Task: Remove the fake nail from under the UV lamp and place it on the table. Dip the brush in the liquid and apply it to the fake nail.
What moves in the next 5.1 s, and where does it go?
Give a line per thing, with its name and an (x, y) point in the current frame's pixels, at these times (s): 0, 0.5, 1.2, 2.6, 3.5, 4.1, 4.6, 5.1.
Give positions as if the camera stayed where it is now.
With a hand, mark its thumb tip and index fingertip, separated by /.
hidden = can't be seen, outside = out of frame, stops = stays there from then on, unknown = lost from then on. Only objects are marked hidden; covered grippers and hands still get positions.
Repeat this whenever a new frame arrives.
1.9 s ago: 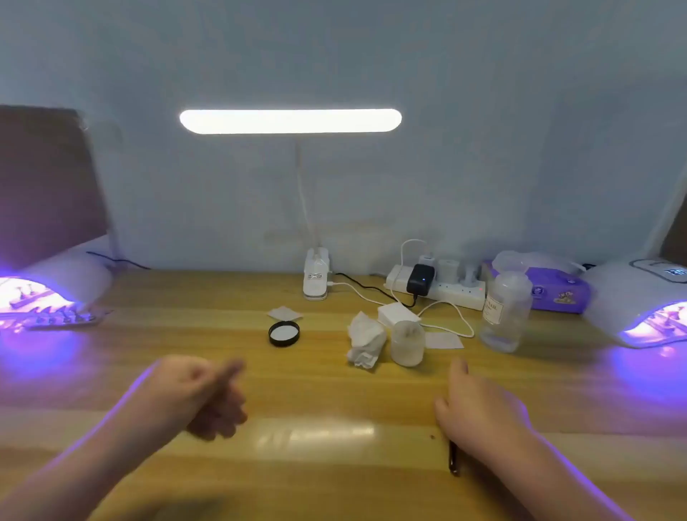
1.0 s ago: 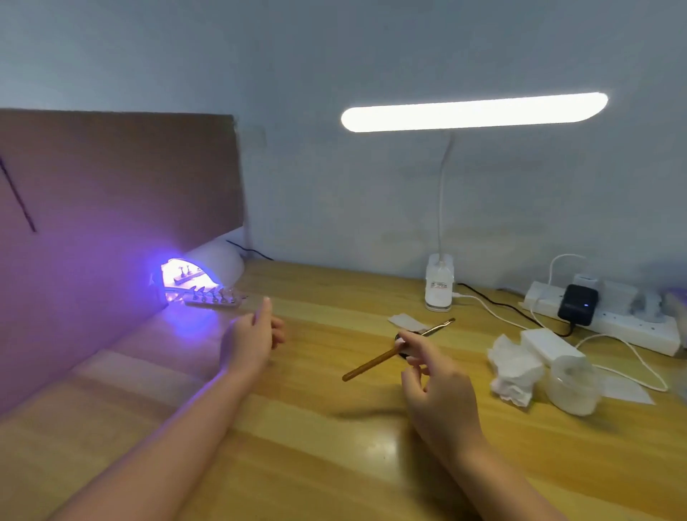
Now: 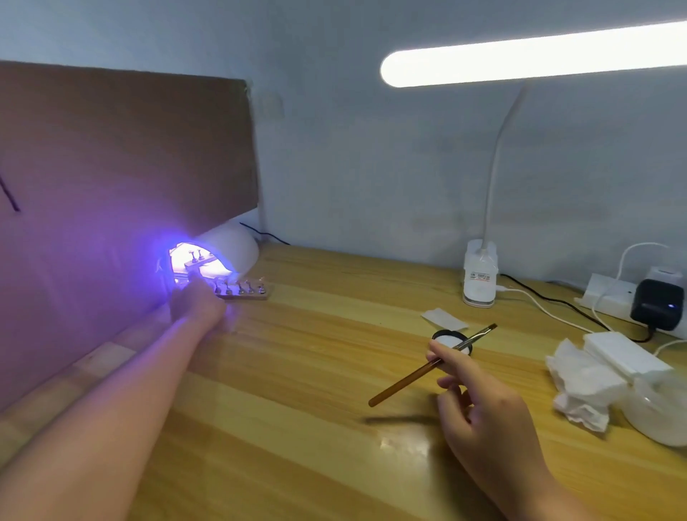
brown-handled nail brush: (433, 365) (448, 360) outside outside outside (631, 347) (674, 348) (660, 351)
wooden holder strip with fake nails: (234, 291) (251, 300) (615, 394) (660, 485) (651, 483) stops
pink fake nail on metal peg: (261, 285) (278, 288) (666, 363) outside outside stops
left hand: (212, 304)/(205, 290) (229, 304)/(209, 263) (534, 381)/(514, 318) (576, 462)/(595, 426) outside (671, 345)/outside outside (686, 349)/(662, 368)
right hand: (441, 397)/(424, 346) (469, 384)/(450, 339) outside outside outside outside (686, 468)/(675, 447) (685, 467)/(674, 446)

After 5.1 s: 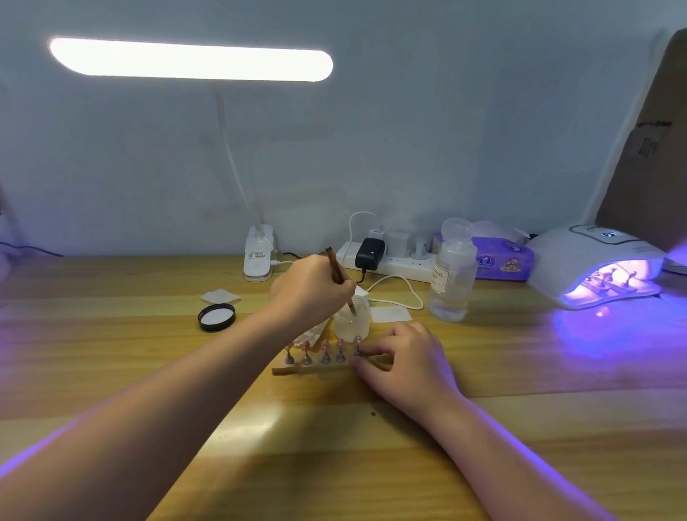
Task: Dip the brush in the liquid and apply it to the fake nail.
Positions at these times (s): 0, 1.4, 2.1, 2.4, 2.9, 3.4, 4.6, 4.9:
brown-handled nail brush: (341, 280) (326, 274) (245, 331) (231, 339) (275, 373) (287, 378) (287, 376) (276, 387)
left hand: (353, 275)/(345, 292) (330, 263)/(337, 278) (256, 315)/(259, 322) (236, 320)/(254, 327) (294, 361)/(306, 348) (307, 364)/(318, 351) (313, 363)/(319, 351) (296, 371)/(316, 367)

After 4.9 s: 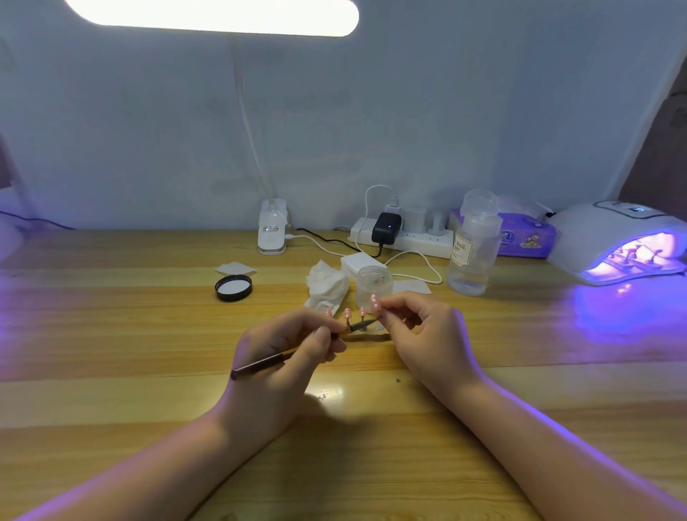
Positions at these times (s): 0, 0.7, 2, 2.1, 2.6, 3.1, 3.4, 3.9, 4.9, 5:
brown-handled nail brush: (305, 348) (305, 338) (308, 339) (308, 338) (312, 348) (315, 349) (315, 348) (310, 340) stops
left hand: (326, 331)/(344, 329) (324, 325)/(337, 314) (329, 323)/(342, 310) (329, 322)/(342, 310) (334, 334)/(349, 326) (347, 329)/(358, 319) (338, 333)/(351, 320) (334, 326)/(346, 321) (326, 319)/(340, 310) (331, 321)/(343, 312)

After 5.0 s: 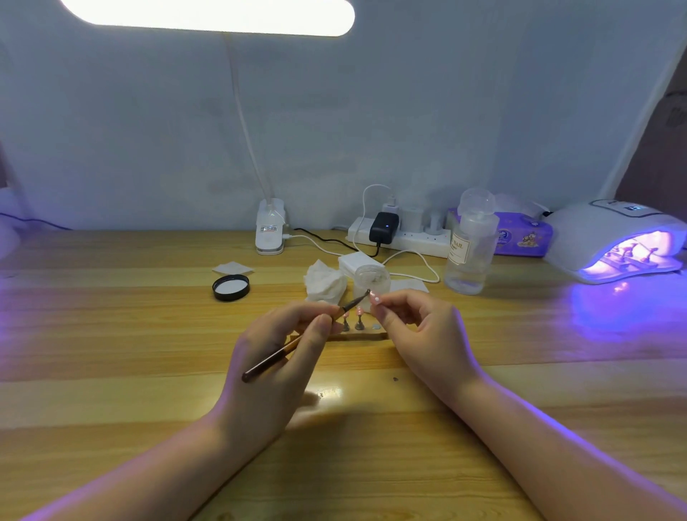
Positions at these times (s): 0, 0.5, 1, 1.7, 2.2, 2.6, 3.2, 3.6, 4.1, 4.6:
brown-handled nail brush: (307, 334) (306, 331) (309, 335) (307, 347) (305, 352) (305, 344) (301, 333) (304, 344) (304, 333) (307, 346)
left hand: (328, 320)/(340, 311) (325, 316)/(341, 303) (328, 321)/(342, 307) (327, 330)/(345, 324) (327, 333)/(345, 329) (325, 326)/(343, 322) (319, 315)/(334, 309) (318, 321)/(339, 322) (321, 318)/(337, 304) (325, 329)/(341, 320)

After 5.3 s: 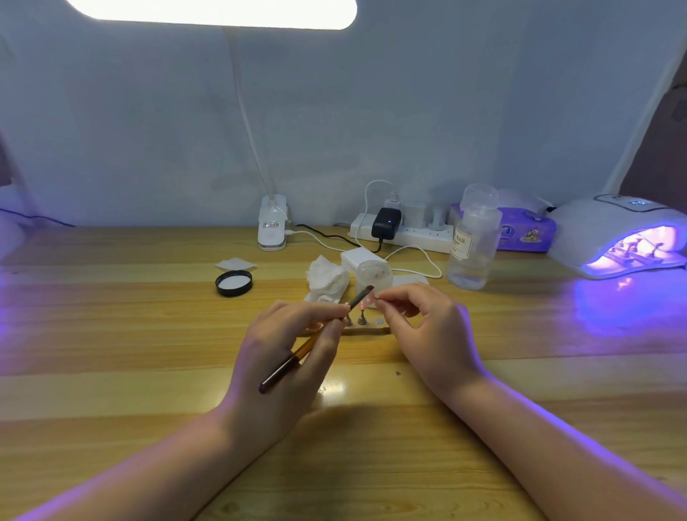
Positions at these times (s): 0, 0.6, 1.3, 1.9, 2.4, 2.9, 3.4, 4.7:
brown-handled nail brush: (317, 338) (314, 340) (305, 335) (306, 329) (305, 330) (310, 331) stops
left hand: (338, 321)/(351, 305) (334, 322)/(350, 315) (327, 310)/(344, 311) (324, 311)/(339, 309) (323, 310)/(338, 309) (328, 315)/(345, 305) stops

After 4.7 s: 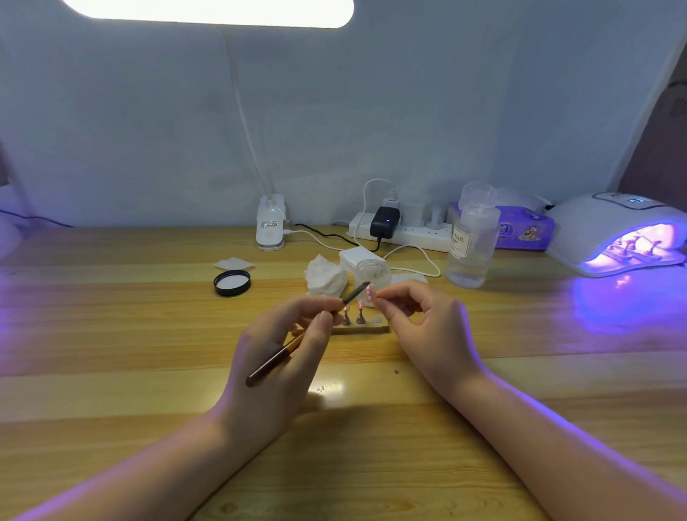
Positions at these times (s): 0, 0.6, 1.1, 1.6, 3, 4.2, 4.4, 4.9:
brown-handled nail brush: (308, 333) (314, 339) (305, 341) (300, 333) (298, 322) (285, 307) (293, 311) (292, 312)
wooden holder strip with fake nails: (342, 329) (342, 329) (342, 329) (342, 329) (342, 329) (342, 329) (352, 331) (359, 332)
pink fake nail on metal peg: (370, 294) (369, 297) (370, 294) (370, 295) (381, 288) (380, 311) (390, 310) (397, 305)
left hand: (329, 317)/(344, 308) (335, 326)/(350, 312) (337, 318)/(346, 321) (321, 312)/(336, 308) (311, 304)/(331, 304) (300, 294)/(315, 278) (310, 300)/(322, 286) (310, 299)/(323, 285)
right hand: (375, 301)/(373, 295) (375, 302)/(375, 295) (378, 301)/(377, 299) (377, 301)/(374, 297) (377, 297)/(378, 294) (395, 297)/(391, 302) (384, 300)/(394, 316) (376, 312)/(385, 319)

